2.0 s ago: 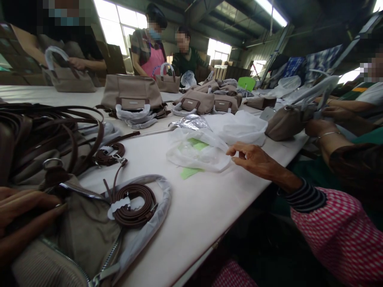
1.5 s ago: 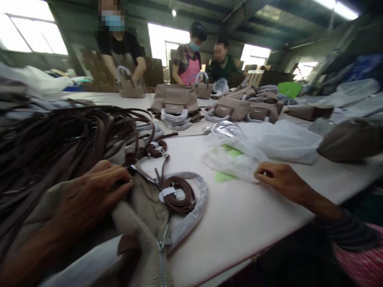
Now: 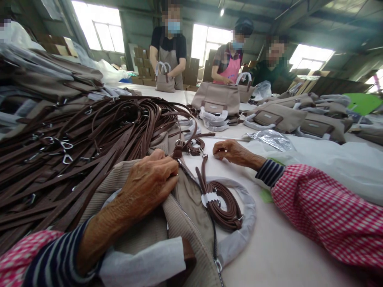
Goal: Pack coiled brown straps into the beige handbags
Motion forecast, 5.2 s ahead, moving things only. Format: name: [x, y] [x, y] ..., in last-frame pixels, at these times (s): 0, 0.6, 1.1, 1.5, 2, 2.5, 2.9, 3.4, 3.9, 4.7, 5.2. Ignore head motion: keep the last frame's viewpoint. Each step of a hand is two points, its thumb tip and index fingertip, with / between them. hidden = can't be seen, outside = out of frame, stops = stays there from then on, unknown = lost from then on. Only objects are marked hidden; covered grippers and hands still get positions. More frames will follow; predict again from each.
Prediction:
beige handbag with wrapped handles: [159, 235] [159, 238] [161, 240] [161, 239] [159, 247] [156, 261] [155, 266] [155, 264] [152, 265] [160, 258] [156, 257]
coiled brown strap: [220, 203] [222, 204] [221, 205] [220, 205] [226, 208] [201, 207] [200, 205] [199, 205] [197, 206] [198, 207] [200, 208]
left hand: [175, 175]/[172, 181] [175, 172]/[172, 180] [174, 171]/[171, 179] [173, 171]/[172, 180] [171, 171]/[171, 179] [171, 171]/[170, 179] [172, 171]/[169, 178] [174, 171]/[169, 179] [172, 174]/[173, 180] [166, 175]/[171, 168] [167, 177]/[173, 178]
right hand: [216, 155]/[217, 158] [203, 157]/[201, 154] [204, 158]/[202, 154] [195, 155]/[200, 159] [203, 158]/[205, 160] [188, 181]/[193, 187] [185, 178]/[191, 184] [186, 179]/[190, 184] [181, 180]/[186, 184] [175, 182]/[180, 184] [175, 182]/[183, 182]

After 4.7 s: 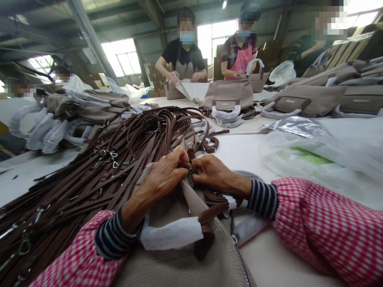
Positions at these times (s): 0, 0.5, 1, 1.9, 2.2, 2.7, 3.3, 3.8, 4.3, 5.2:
beige handbag with wrapped handles: [187, 235] [184, 236] [182, 201] [184, 234] stops
coiled brown strap: [215, 197] [217, 197] [221, 196] [223, 195] [223, 195] [230, 195] [234, 193] [234, 193] [232, 197] [227, 199]
left hand: [185, 171]/[189, 164] [186, 173]/[191, 174] [184, 170]/[188, 170] [194, 160]/[192, 165] [198, 163]/[196, 159] [195, 175]/[199, 167] [198, 170]/[198, 173] [197, 163]/[196, 169] [198, 158]/[196, 164] [195, 154]/[193, 160]
right hand: [194, 177]/[198, 178] [193, 176]/[200, 176] [193, 176]/[197, 176] [197, 171]/[198, 170] [197, 171]/[198, 173] [196, 170]/[201, 172] [216, 177]/[215, 178] [218, 149]/[224, 157] [197, 145]/[203, 152] [190, 151]/[196, 157]

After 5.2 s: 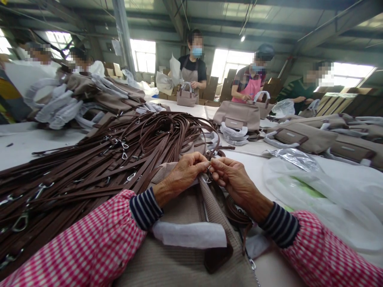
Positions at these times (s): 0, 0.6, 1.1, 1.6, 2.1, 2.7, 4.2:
beige handbag with wrapped handles: [193, 239] [193, 242] [192, 241] [199, 245] [200, 249] [200, 248] [196, 248]
coiled brown strap: [239, 212] [241, 213] [241, 214] [251, 214] [247, 212] [239, 195] [217, 192]
left hand: [213, 164]/[208, 168] [210, 167]/[207, 172] [213, 167]/[208, 172] [213, 181]/[222, 188] [207, 208]/[207, 220] [204, 204]/[204, 211] unknown
right hand: [211, 160]/[212, 166] [210, 163]/[211, 169] [210, 163]/[215, 170] [250, 191]/[244, 189] [260, 230]/[253, 228] [237, 197]/[237, 195] [216, 203]/[213, 201]

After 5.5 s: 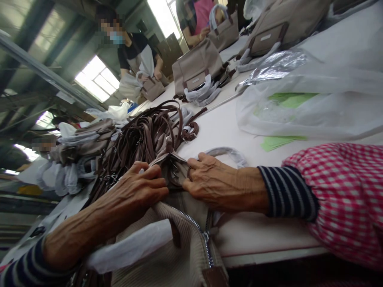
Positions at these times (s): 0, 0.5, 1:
beige handbag with wrapped handles: [165, 231] [141, 244] [159, 229]
left hand: [165, 192]/[163, 201] [157, 185]/[150, 199] [159, 177]/[164, 181]

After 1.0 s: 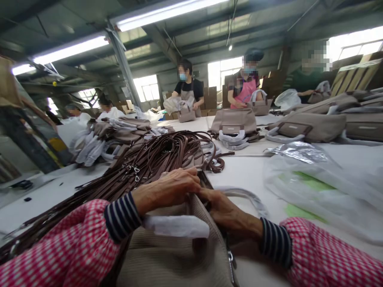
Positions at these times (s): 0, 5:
beige handbag with wrapped handles: [177, 243] [232, 126]
left hand: [191, 193]/[195, 198] outside

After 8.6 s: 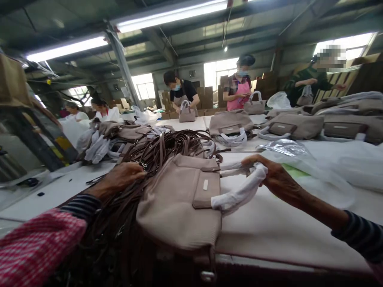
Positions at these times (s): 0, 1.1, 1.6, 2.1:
beige handbag with wrapped handles: [183, 203] [186, 222] [187, 216] [187, 219]

